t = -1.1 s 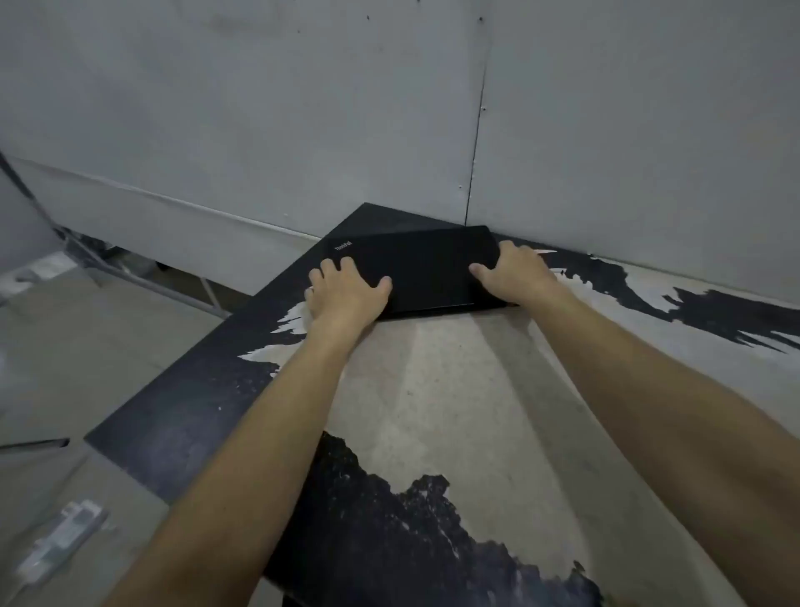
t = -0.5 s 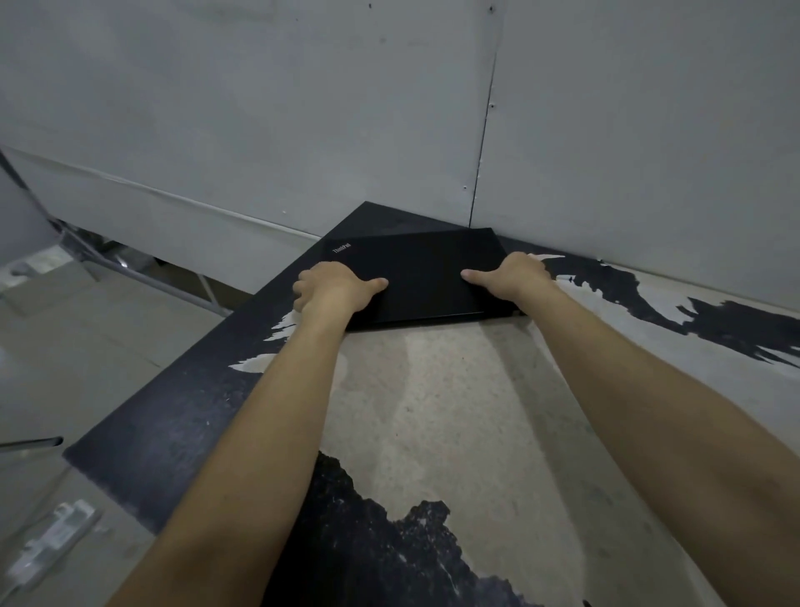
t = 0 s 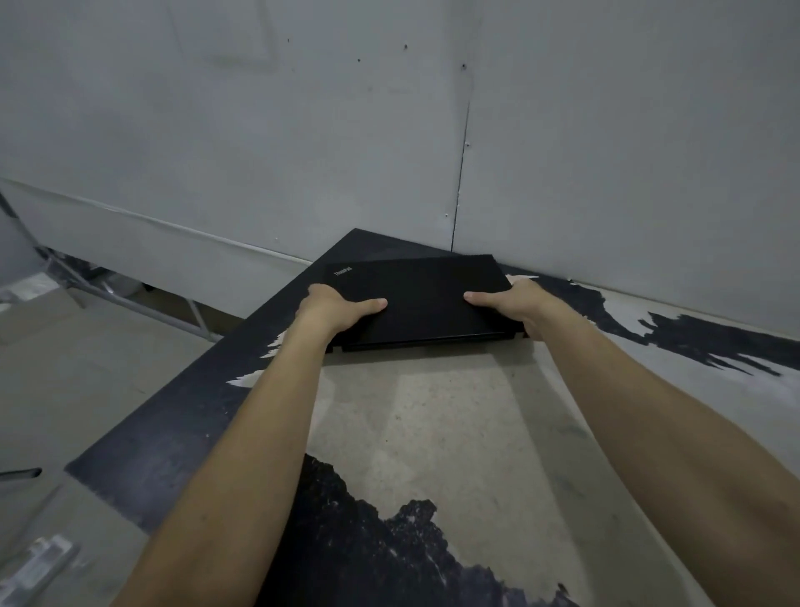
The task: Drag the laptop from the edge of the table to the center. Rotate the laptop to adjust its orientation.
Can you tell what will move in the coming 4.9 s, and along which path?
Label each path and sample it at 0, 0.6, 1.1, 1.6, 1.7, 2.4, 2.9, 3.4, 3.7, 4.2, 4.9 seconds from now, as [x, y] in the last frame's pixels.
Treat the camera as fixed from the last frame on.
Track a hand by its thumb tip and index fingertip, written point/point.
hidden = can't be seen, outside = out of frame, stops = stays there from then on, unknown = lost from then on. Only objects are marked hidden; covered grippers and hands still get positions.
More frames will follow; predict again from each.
black ThinkPad laptop: [420, 299] [551, 333] [670, 382] [650, 379] [653, 372] [673, 331] [661, 323] [644, 345] [647, 369] [641, 436] [679, 361]
left hand: [388, 300]/[319, 298] [504, 326]/[427, 298] [598, 361]/[538, 327] [567, 337]/[531, 329] [554, 322]/[531, 323] [621, 336]/[601, 321] [598, 315]/[566, 312] [579, 314]/[572, 306] [582, 328]/[579, 325] [596, 363]/[603, 359] [517, 289]/[585, 315]
right hand: [460, 296]/[481, 295] [615, 344]/[636, 342] [776, 408]/[773, 398] [751, 406]/[742, 396] [756, 403]/[745, 392] [742, 382]/[762, 396] [734, 376]/[748, 382] outside/[753, 384] outside/[726, 385] [759, 394]/[699, 396] [787, 385]/[767, 371]

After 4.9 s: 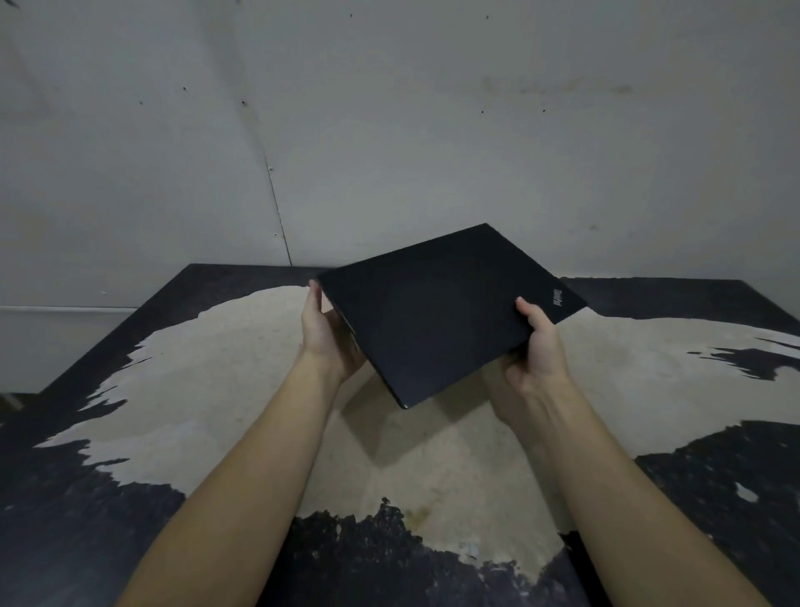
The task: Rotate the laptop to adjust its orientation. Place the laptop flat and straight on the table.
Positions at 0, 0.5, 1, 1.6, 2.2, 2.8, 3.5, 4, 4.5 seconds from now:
black ThinkPad laptop: [445, 304] [459, 294] [437, 292] [445, 333] [443, 344] [444, 354] [450, 362] stops
left hand: [318, 278]/[377, 287] [383, 290]/[391, 296] [353, 286]/[360, 290] [358, 316]/[363, 319] [359, 330]/[349, 328] [365, 343]/[363, 339] [375, 349]/[365, 344] [375, 350]/[368, 348] [414, 357]/[394, 327]
right hand: [509, 301]/[499, 296] [506, 306]/[508, 301] [587, 289]/[519, 283] [514, 324]/[512, 337] [510, 333]/[523, 338] [511, 342]/[518, 352] [513, 350]/[527, 362] [514, 350]/[531, 367] [494, 349]/[518, 327]

